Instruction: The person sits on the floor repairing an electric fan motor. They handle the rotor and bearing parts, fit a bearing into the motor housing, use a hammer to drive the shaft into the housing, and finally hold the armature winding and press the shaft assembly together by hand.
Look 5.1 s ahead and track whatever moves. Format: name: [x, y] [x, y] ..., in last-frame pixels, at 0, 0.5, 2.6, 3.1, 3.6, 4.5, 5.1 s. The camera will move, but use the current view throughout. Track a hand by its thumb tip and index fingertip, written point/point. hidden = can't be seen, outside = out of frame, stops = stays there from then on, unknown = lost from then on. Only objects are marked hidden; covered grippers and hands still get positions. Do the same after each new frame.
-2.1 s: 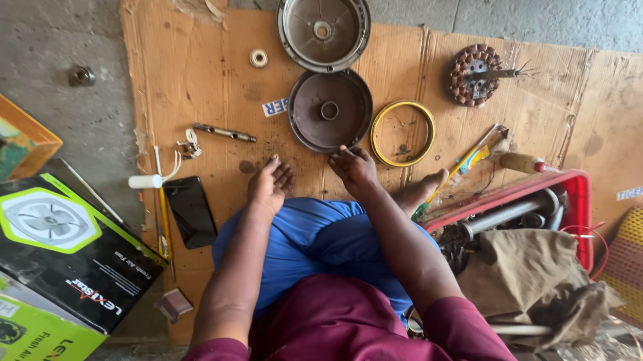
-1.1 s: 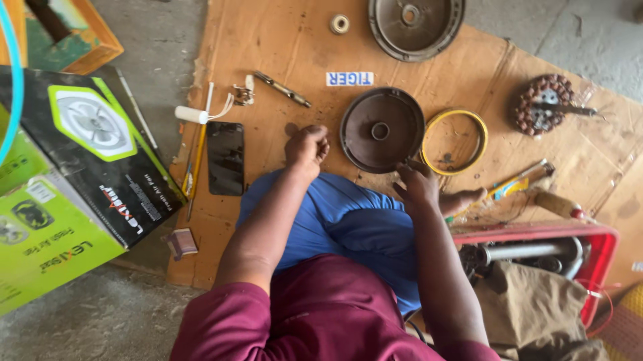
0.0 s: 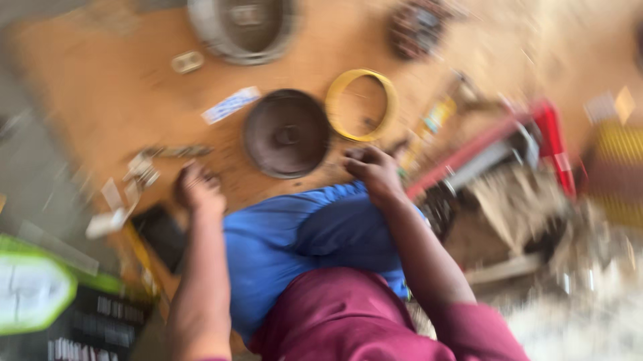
khaki cloth rag: [517, 211] [538, 224] hidden hidden hidden [556, 252] [556, 252]
grey flanged metal pipe: [484, 162] [484, 162] [256, 166] [15, 199] outside [30, 194] [30, 194]
left hand: [195, 157]/[192, 160] [163, 164]/[168, 170] [291, 172]/[287, 159] outside outside [233, 161]/[231, 159] [242, 162]/[239, 158]
right hand: [345, 162]/[350, 161] [485, 196]/[513, 186] [361, 215]/[331, 198] [354, 207]/[328, 182] [353, 184]/[338, 167] [333, 163]/[334, 148] [318, 158]/[319, 160]

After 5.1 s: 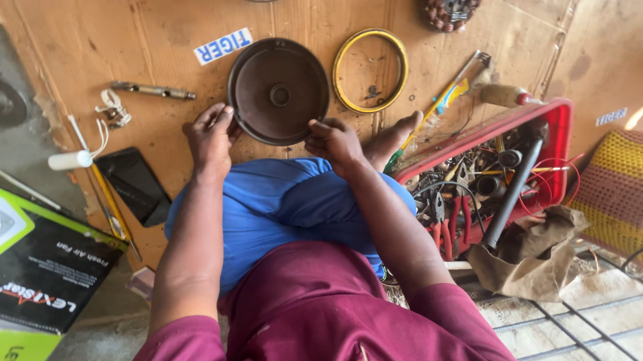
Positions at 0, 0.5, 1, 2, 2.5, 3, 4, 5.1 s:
dark brown round motor housing: [278, 92] [280, 92] [284, 84] [279, 93] [285, 100] [282, 111] [287, 115] [287, 115]
small brass-toned ball bearing: outside outside outside [177, 29] [226, 134] [210, 146] hidden [269, 133]
left hand: [228, 110]/[226, 105] [217, 99]/[212, 91] outside [185, 30]/[172, 23] [216, 133]/[214, 121] [211, 154]/[205, 137] [254, 136]/[258, 127] [235, 131]/[246, 122]
right hand: [312, 120]/[313, 122] [309, 126]/[311, 124] [313, 119]/[314, 120] [300, 124]/[304, 122] [304, 123]/[312, 116] [315, 111]/[320, 113] [265, 144]/[267, 130] [267, 126]/[273, 116]

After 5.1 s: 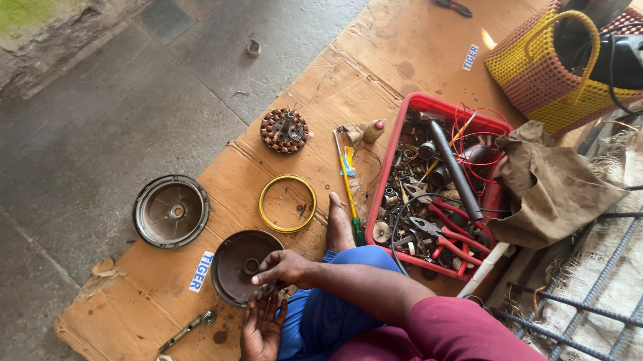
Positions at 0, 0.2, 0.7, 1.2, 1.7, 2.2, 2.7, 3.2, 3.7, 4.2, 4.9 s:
small brass-toned ball bearing: [263, 285] [260, 281] [256, 284] [258, 281] [257, 277] [258, 274] [261, 273] stops
left hand: [250, 303]/[256, 290] [250, 303]/[257, 290] [248, 303]/[256, 292] [249, 303]/[258, 294] [251, 302]/[258, 295] [222, 318]/[225, 312] [219, 316]/[231, 306] [244, 301]/[253, 298] [240, 301]/[252, 295] [246, 297]/[259, 292] [220, 306]/[228, 301]
right hand: [254, 283]/[259, 272] [256, 285]/[261, 270] [253, 285]/[260, 271] [253, 282]/[260, 264] [254, 280]/[261, 259] [256, 272]/[265, 254] [255, 273]/[265, 251] [257, 273]/[266, 248] [260, 267]/[269, 246] stops

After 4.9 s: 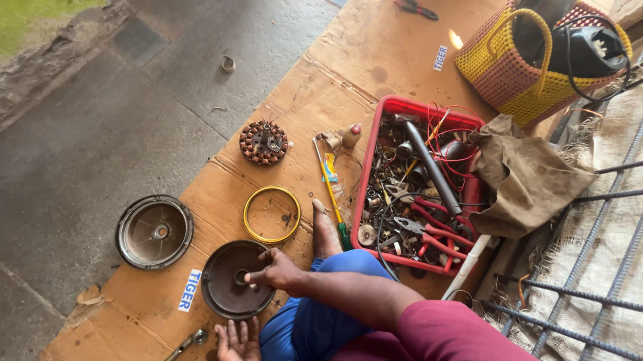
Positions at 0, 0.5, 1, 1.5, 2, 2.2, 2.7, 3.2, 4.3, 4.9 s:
small brass-toned ball bearing: [251, 282] [253, 283] [249, 281] [247, 278] [250, 280] [251, 278] [249, 279] [255, 277] [258, 299] [210, 338]
left hand: [212, 323]/[221, 317] [235, 311]/[246, 305] [231, 312]/[247, 305] [230, 315]/[247, 310] [232, 314]/[245, 308] [233, 314]/[247, 308] [233, 314]/[245, 308] [222, 321]/[229, 315] [259, 309]/[258, 296] [223, 328]/[217, 334]
right hand: [246, 280]/[258, 256] [246, 280]/[258, 258] [244, 282]/[255, 256] [243, 281]/[255, 258] [245, 279]/[256, 258] [246, 283]/[253, 259] [243, 287]/[248, 265] [248, 275]/[255, 263] [249, 286]/[255, 288] [266, 252]/[270, 256]

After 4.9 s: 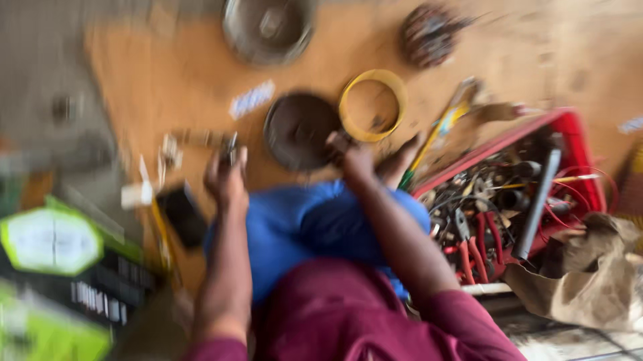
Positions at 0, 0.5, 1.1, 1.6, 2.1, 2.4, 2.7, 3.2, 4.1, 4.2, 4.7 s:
small brass-toned ball bearing: [231, 152] [243, 158] [256, 165] stops
left hand: [243, 154]/[234, 153] [222, 132]/[197, 132] [237, 157]/[230, 155] [221, 165]/[217, 160] stops
right hand: [331, 133]/[330, 140] [340, 135]/[343, 134] [333, 137]/[336, 137] [296, 146]/[307, 152] [291, 149]/[302, 157] [292, 144]/[302, 156] [304, 134]/[303, 151] [420, 143]/[418, 142] [525, 156]/[518, 164] [528, 162]/[521, 169] [557, 198]/[540, 201]

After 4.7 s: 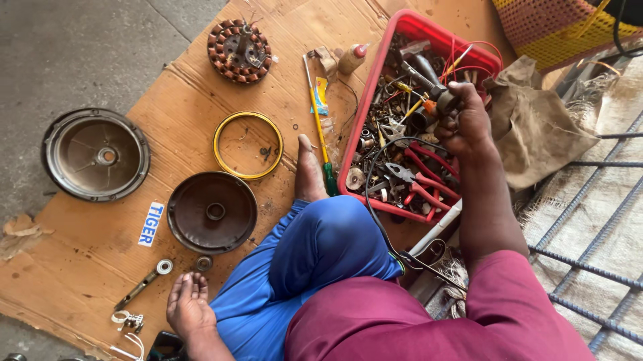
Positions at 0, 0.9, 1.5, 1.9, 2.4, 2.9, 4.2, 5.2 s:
dark steel shaft with round head: [434, 92] [233, 186] [232, 237] [233, 240] [231, 234] [242, 230] [235, 223] [240, 229]
left hand: [186, 278]/[183, 275] [181, 271]/[185, 261] [223, 260]/[227, 253] [220, 258]/[222, 253] [218, 256]/[219, 249] [227, 255]/[225, 248] [235, 248]/[236, 235] [240, 256]/[235, 239]
right hand: [456, 83]/[447, 96] [250, 186]/[244, 176] [238, 244]/[228, 233] [242, 242]/[228, 222] [237, 232]/[228, 214] [257, 231]/[234, 211] [230, 198]/[221, 190] [225, 192]/[222, 205]

